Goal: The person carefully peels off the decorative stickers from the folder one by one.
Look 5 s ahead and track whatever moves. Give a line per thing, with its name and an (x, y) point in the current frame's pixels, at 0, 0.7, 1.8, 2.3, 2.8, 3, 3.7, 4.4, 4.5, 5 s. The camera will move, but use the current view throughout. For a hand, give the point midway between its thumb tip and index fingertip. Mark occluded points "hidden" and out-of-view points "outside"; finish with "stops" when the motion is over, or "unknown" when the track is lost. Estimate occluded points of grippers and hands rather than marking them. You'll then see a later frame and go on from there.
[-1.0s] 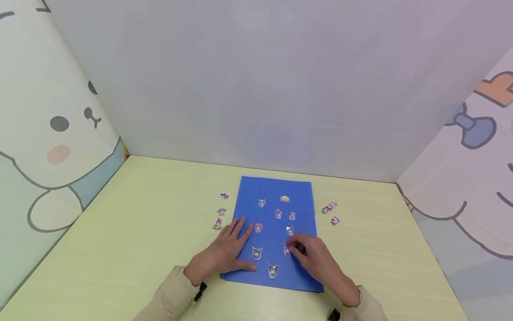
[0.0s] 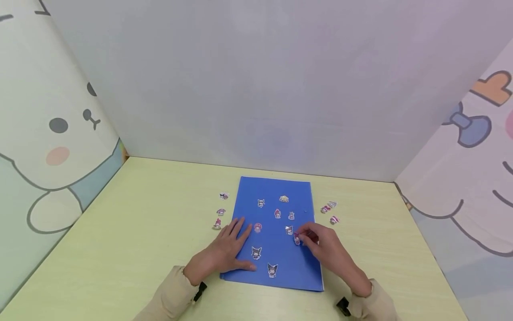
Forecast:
pink and purple character sticker: (297, 239) (315, 229) (329, 232) (329, 232) hidden hidden hidden (329, 232) stops
right hand: (299, 240) (318, 229) (333, 234) (332, 233) (324, 228) (319, 228) (303, 232) (294, 235) stops

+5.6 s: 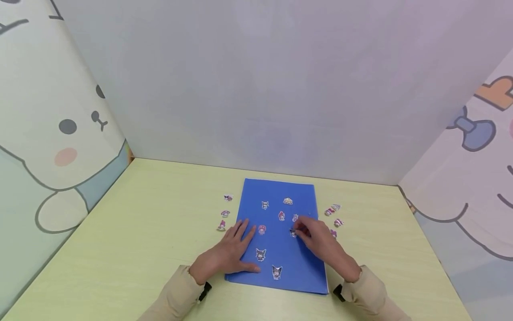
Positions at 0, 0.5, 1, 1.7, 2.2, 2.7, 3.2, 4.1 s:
small black-eared character sticker: (293, 233) (299, 232) (309, 231) (318, 230) (330, 230) (339, 231) (344, 233) (343, 234)
right hand: (296, 235) (301, 234) (312, 233) (322, 232) (335, 232) (343, 233) (347, 236) (343, 230)

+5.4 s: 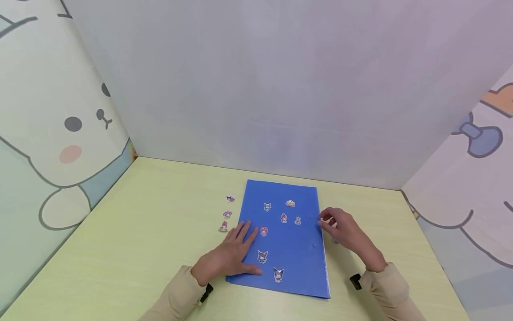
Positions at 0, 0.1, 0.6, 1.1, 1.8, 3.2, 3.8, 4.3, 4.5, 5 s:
small pale purple character sticker: (297, 220) (297, 220) (297, 220) (297, 220) (298, 221) (305, 220) (317, 221) (327, 222) (332, 222) (345, 225)
right hand: (322, 223) (320, 224) (310, 224) (303, 224) (300, 224) (307, 223) (318, 222) (331, 224) (335, 224) (348, 229)

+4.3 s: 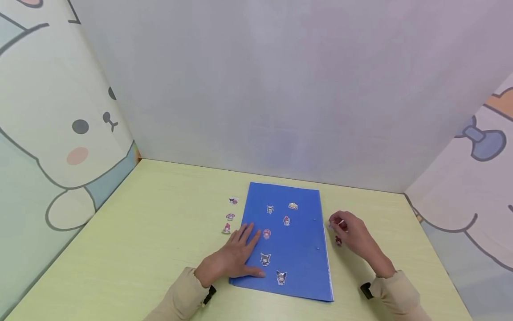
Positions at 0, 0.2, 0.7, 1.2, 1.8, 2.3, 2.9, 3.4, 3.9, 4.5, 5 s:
small pale purple character sticker: (330, 225) (334, 225) (348, 228) (356, 233) (357, 235) hidden hidden hidden hidden hidden hidden
right hand: (334, 227) (338, 227) (351, 232) (360, 235) (361, 237) (356, 232) (341, 224) (330, 218) (320, 215) (311, 214) (304, 212)

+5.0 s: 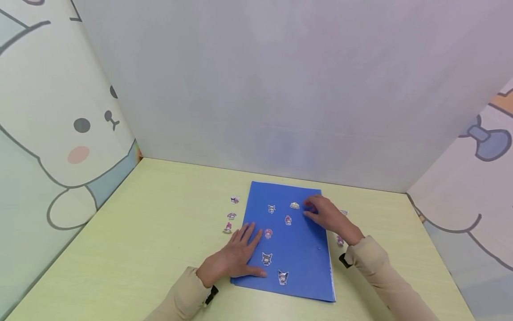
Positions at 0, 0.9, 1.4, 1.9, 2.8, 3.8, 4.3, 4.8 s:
white and yellow character sticker: (295, 206) (294, 206) (294, 206) (294, 206) (297, 206) (316, 211) (326, 215) (331, 222)
right hand: (306, 212) (299, 208) (298, 208) (297, 207) (299, 206) (319, 211) (331, 215) (337, 223)

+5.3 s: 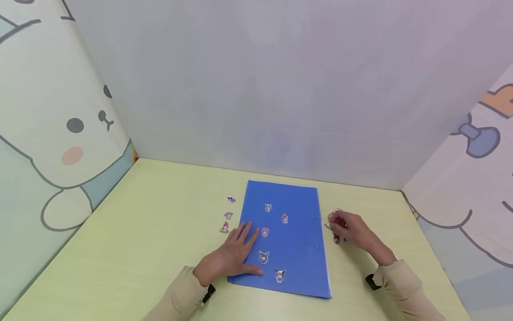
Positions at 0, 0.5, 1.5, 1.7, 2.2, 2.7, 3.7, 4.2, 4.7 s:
right hand: (333, 227) (333, 226) (319, 226) (317, 229) stops

